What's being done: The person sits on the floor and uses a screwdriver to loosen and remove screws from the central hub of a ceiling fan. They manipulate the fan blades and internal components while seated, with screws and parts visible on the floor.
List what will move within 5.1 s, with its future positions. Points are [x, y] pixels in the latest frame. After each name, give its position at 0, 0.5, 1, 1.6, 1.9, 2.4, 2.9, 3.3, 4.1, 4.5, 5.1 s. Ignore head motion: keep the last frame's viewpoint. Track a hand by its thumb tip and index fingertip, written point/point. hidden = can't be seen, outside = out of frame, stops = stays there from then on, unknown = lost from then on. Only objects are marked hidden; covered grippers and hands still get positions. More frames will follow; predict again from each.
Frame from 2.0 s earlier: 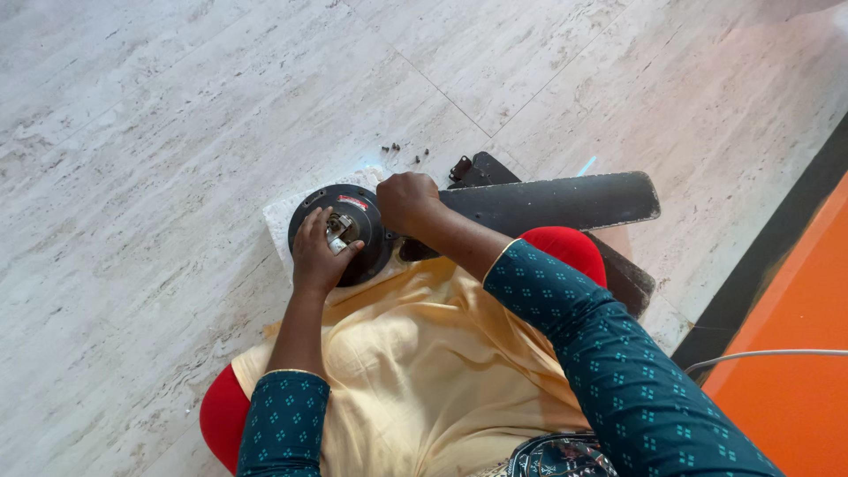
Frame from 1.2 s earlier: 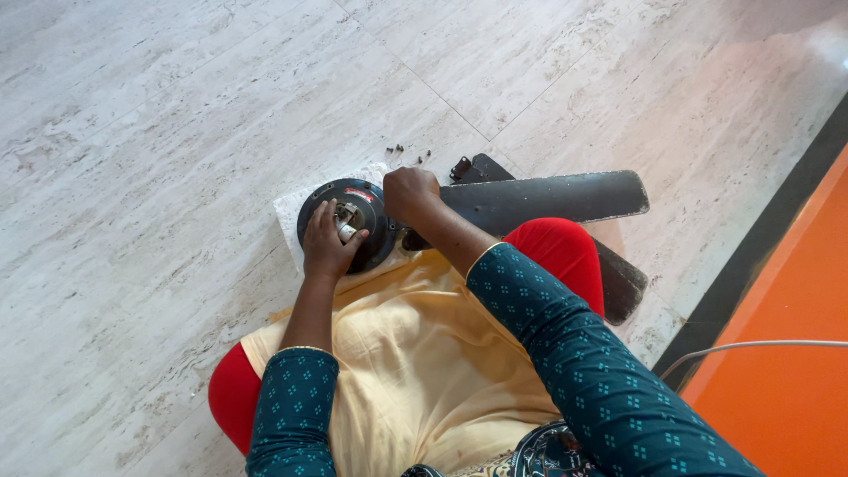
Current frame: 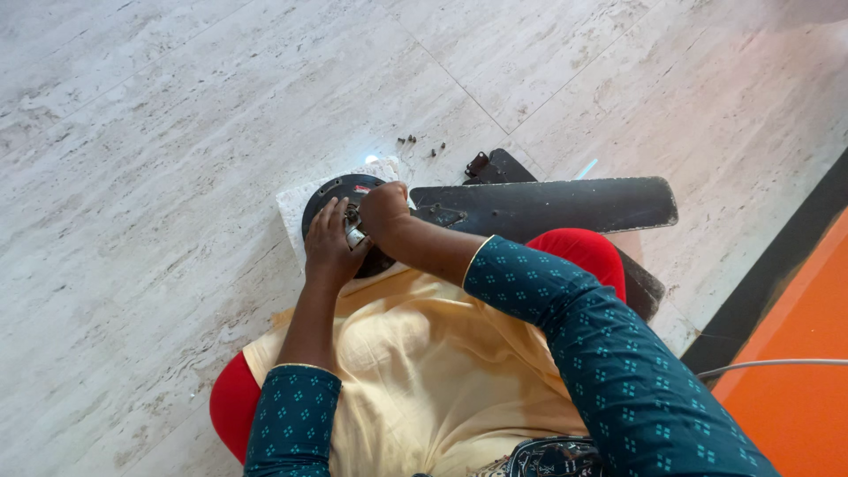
green-handled screwdriver: hidden hidden hidden hidden [454, 184] [469, 121] [435, 140] [434, 130] [465, 231] [456, 231] [452, 233]
round black fan motor hub: [354, 225] [355, 225] [353, 224] [349, 228] [349, 223] [357, 215] [360, 209] [360, 215] [358, 224] stops
right hand: [379, 220]/[385, 215] [400, 197]/[400, 197] [401, 196]/[402, 194] [409, 200]/[424, 198] [433, 196]/[456, 190] [461, 129]/[474, 142] [450, 144]/[443, 140] [436, 137]/[446, 135] [477, 237]/[482, 232] [464, 242]/[469, 235] [461, 247]/[457, 228]

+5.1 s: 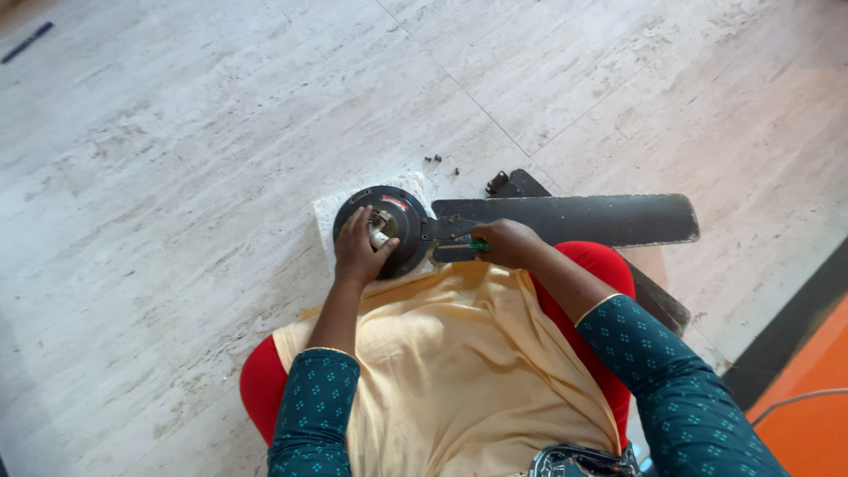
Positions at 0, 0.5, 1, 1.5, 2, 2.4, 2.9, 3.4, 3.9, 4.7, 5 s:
green-handled screwdriver: [469, 245] [443, 218] [432, 203] [429, 204] [423, 192] [432, 186] [425, 190] [424, 189] stops
left hand: [396, 242]/[366, 207] [398, 236]/[340, 207] [395, 228]/[344, 208] [396, 227]/[348, 208] stops
right hand: [476, 258]/[474, 242] [445, 230]/[447, 231] [425, 214]/[428, 215] [418, 215]/[424, 217] [413, 195]/[429, 198] [425, 190]/[442, 191] [423, 195]/[437, 193] [424, 194]/[436, 191] [420, 192]/[433, 189] stops

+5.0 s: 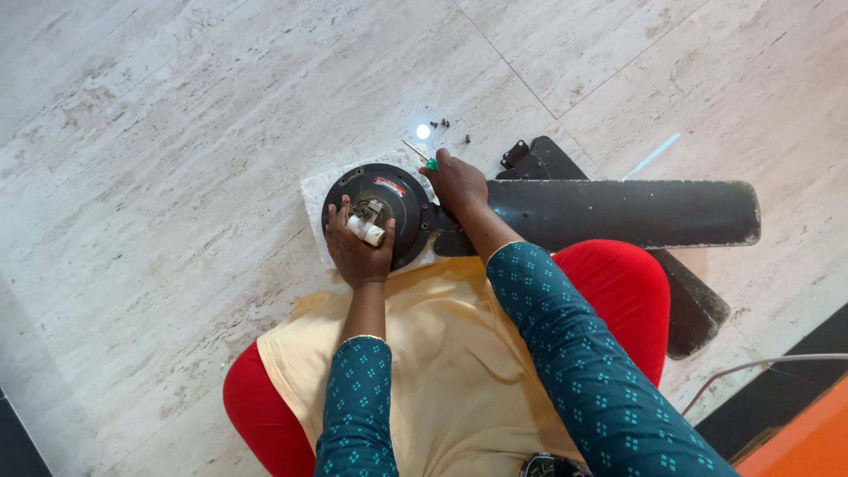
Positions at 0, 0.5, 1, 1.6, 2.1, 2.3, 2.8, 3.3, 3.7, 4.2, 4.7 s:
green-handled screwdriver: [428, 160] [415, 147] [448, 200] [446, 201] [442, 198] [441, 200] [443, 195] [445, 197] [442, 202] stops
long black fan blade: [598, 215] [605, 211] [603, 213] [612, 214] stops
right hand: [420, 168]/[443, 167] [408, 165]/[430, 153] [450, 216]/[463, 202] [451, 213]/[449, 192] [444, 211]/[445, 194] [441, 212]/[446, 196] [445, 206]/[445, 191] [447, 209]/[450, 195] [453, 210]/[446, 196] stops

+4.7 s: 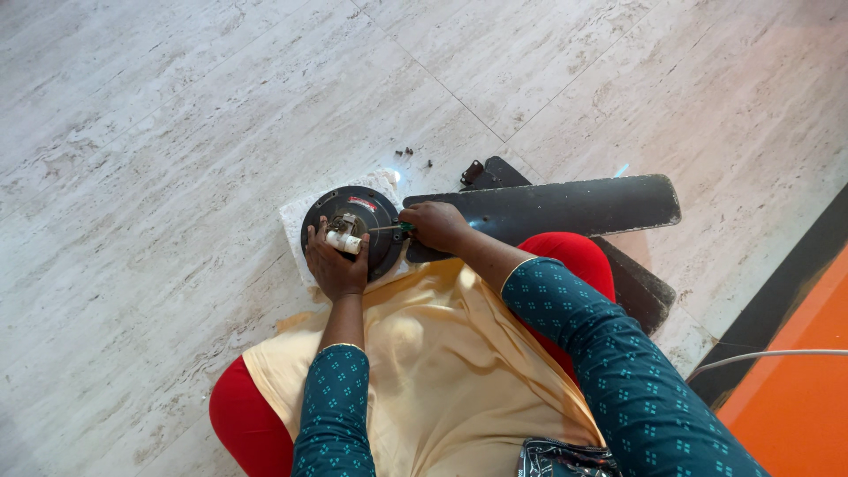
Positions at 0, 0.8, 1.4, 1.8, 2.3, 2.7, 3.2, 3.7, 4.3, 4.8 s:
green-handled screwdriver: [399, 227] [395, 227] [409, 224] [403, 231] [400, 226] [391, 242] [386, 250] [386, 255] [386, 261] [394, 263]
round black fan motor hub: [352, 235] [351, 237] [362, 237] [357, 246] [356, 238] [356, 243] [350, 244] [352, 259] [352, 247] [346, 237]
long black fan blade: [543, 212] [540, 213] [554, 218] [552, 227] [541, 214] [529, 213] [542, 232] [548, 232] [543, 220] [525, 213]
left hand: [369, 235]/[322, 221] [367, 236]/[322, 222] [375, 260]/[320, 241] [369, 264]/[304, 247] [373, 251]/[344, 216] [366, 235]/[353, 215] [378, 263]/[344, 215] [376, 274]/[340, 224] [351, 238]/[331, 217] [365, 243]/[350, 214]
right hand: [412, 233]/[404, 222] [401, 237]/[399, 223] [415, 234]/[414, 220] [410, 241]/[407, 226] [408, 236]/[403, 224] [403, 248]/[394, 239] [396, 259]/[390, 249] [390, 269]/[385, 265] [399, 266]/[393, 255] [414, 265]/[404, 258]

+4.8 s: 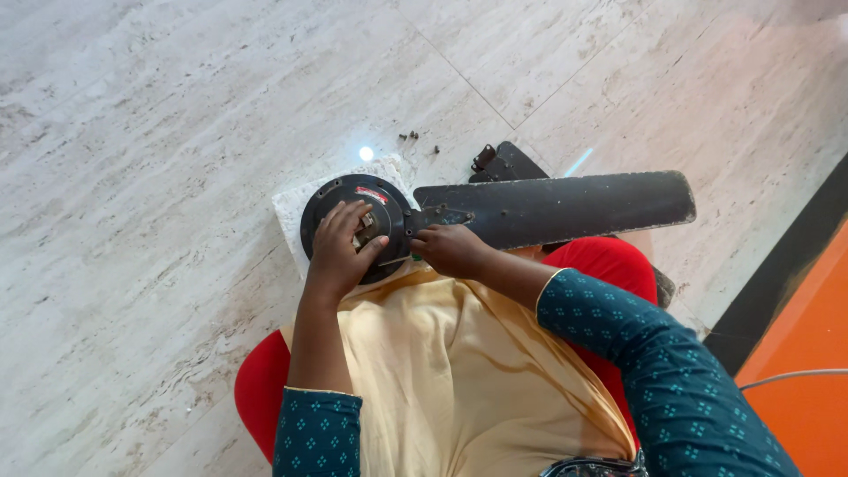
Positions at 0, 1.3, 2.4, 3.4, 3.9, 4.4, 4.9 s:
round black fan motor hub: [356, 228] [360, 238] stops
long black fan blade: [554, 209] [563, 212] [566, 211] [567, 222] [562, 216] [562, 215] [559, 207]
left hand: [385, 239]/[368, 206] [379, 227]/[361, 217] [368, 237]/[367, 218] [358, 195]/[375, 198] [438, 293]/[434, 270] [328, 241]/[337, 226] [386, 255]/[378, 230]
right hand: [430, 259]/[419, 252] [414, 266]/[415, 256] [418, 266]/[418, 259] [415, 275]/[412, 261] [402, 264]/[400, 255] [413, 267]/[407, 256] [414, 270]/[408, 266]

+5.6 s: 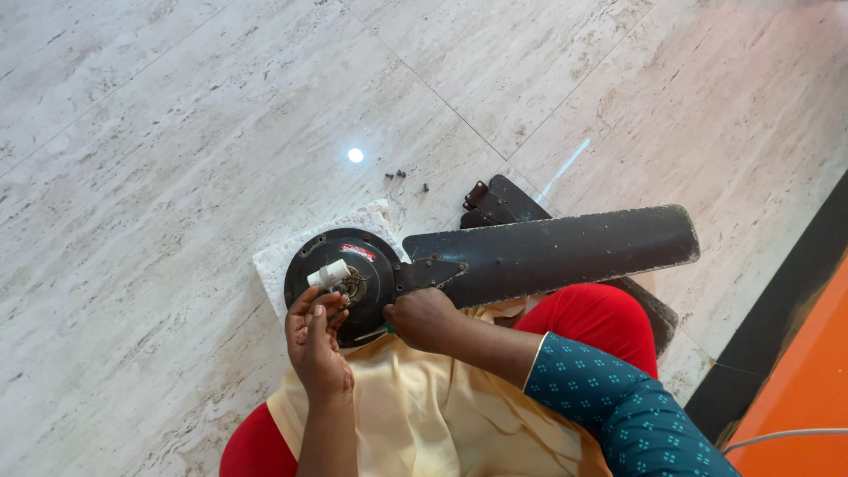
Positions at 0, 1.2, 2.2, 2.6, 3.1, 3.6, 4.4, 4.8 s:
green-handled screwdriver: [384, 330] [454, 322] [425, 326] [423, 325] [442, 320] [446, 313] [443, 298] [427, 296]
round black fan motor hub: [344, 288] [344, 288] [344, 288] [367, 294] [363, 308] [367, 317] [361, 321] [361, 308]
long black fan blade: [551, 253] [553, 294] [574, 289] [582, 286] [575, 289] stops
left hand: [317, 310]/[313, 291] outside outside/[353, 441] [396, 290]/[372, 264] [386, 288]/[380, 277] [405, 271]/[399, 245] [389, 273]/[386, 257] [359, 252]/[365, 245]
right hand: [400, 324]/[400, 320] [461, 327]/[466, 313] [443, 330]/[431, 316] [436, 326]/[426, 314] [454, 331]/[443, 314] [455, 324]/[443, 308] [438, 317]/[440, 303] [423, 317]/[426, 300]

